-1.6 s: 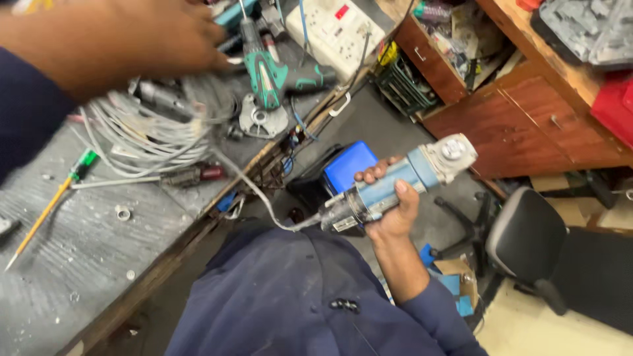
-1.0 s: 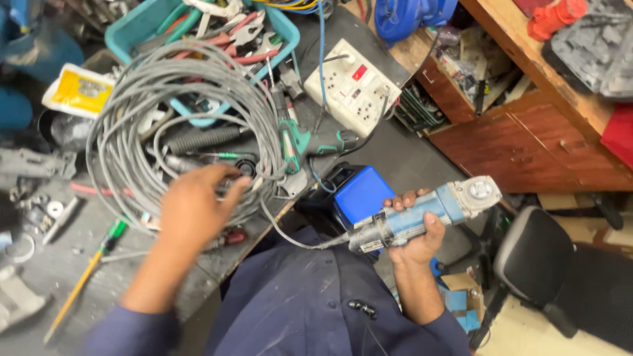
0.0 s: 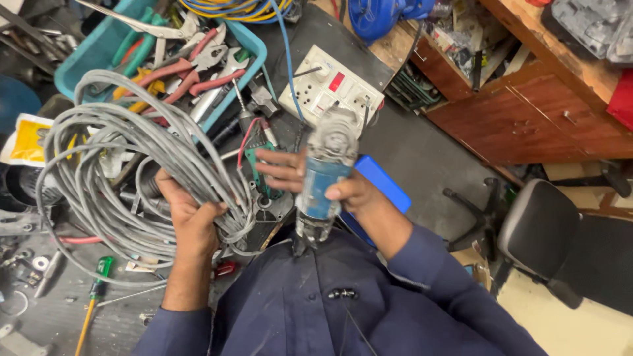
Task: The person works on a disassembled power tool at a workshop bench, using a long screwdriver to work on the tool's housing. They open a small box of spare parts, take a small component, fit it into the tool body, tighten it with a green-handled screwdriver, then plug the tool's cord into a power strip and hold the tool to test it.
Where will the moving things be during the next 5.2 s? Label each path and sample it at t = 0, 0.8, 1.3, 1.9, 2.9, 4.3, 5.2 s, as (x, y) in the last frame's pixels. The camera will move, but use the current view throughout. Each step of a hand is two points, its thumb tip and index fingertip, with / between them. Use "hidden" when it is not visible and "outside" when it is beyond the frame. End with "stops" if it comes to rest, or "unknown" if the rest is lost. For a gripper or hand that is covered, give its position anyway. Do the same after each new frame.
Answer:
blue angle grinder: (324, 178) (375, 149) (425, 193) (436, 199) (441, 205) (464, 201) (465, 196)
coiled grey power cord: (146, 178) (167, 150) (158, 151) (152, 150) (158, 152) (150, 156) (169, 166)
left hand: (221, 206)/(183, 162) (332, 153)/(335, 122) (335, 99)/(331, 94) (300, 89)/(298, 84) (300, 77)/(308, 70) (298, 88)/(292, 90) (304, 107)/(299, 104)
right hand: (332, 195)/(303, 174) (365, 159)/(362, 130) (421, 200)/(417, 176) (428, 206)/(428, 181) (434, 210)/(434, 185) (462, 203)/(460, 180) (478, 200)/(468, 178)

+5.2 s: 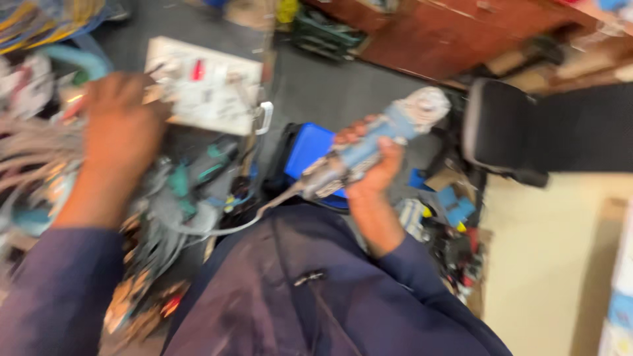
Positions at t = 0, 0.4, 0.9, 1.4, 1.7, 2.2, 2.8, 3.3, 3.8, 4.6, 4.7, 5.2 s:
blue angle grinder: (374, 141) (371, 154) (379, 155) (388, 160) (388, 161) (389, 163) (390, 162) (386, 161) (366, 163) (352, 163) (352, 160) (355, 178)
coiled grey power cord: (84, 222) (66, 216) (55, 218) (56, 218) (55, 220) (57, 219) (58, 222) (76, 212) (67, 212) (78, 221) stops
left hand: (170, 113)/(165, 111) (160, 107)/(156, 84) (149, 94)/(148, 96) (214, 97)/(204, 92) (218, 105)/(210, 101) (210, 114)/(216, 108) (221, 113)/(219, 108) (226, 116)/(220, 114) (229, 111)/(223, 111) (300, 229)/(305, 193) (299, 226)/(306, 189) (285, 218)/(288, 173)
right hand: (385, 141)/(372, 121) (375, 152)/(365, 131) (384, 156)/(375, 136) (389, 161)/(383, 139) (390, 161)/(384, 140) (392, 164)/(386, 143) (392, 161)/(388, 143) (392, 156)/(384, 139) (378, 156)/(366, 141) (371, 145)/(348, 147) (371, 145)/(349, 145) (334, 191)/(348, 157)

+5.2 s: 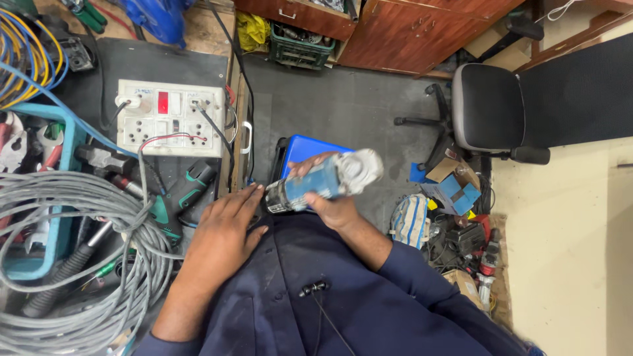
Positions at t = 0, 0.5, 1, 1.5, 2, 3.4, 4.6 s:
blue angle grinder: (324, 182) (295, 209) (276, 195) (292, 179) (289, 176) (320, 168) (316, 165)
coiled grey power cord: (71, 262) (71, 262) (71, 262) (71, 262) (71, 262) (71, 262) (20, 287)
left hand: (265, 231)/(260, 187) (248, 209)/(253, 187) (327, 277)/(331, 251) (278, 236)/(273, 212) (228, 214)/(221, 195) (280, 226)/(276, 203) (171, 207)/(74, 214)
right hand: (305, 197)/(315, 162) (273, 235)/(280, 191) (258, 211)/(265, 178) (268, 199)/(273, 172) (257, 195)/(268, 168) (330, 148)/(312, 155) (321, 149)/(309, 149)

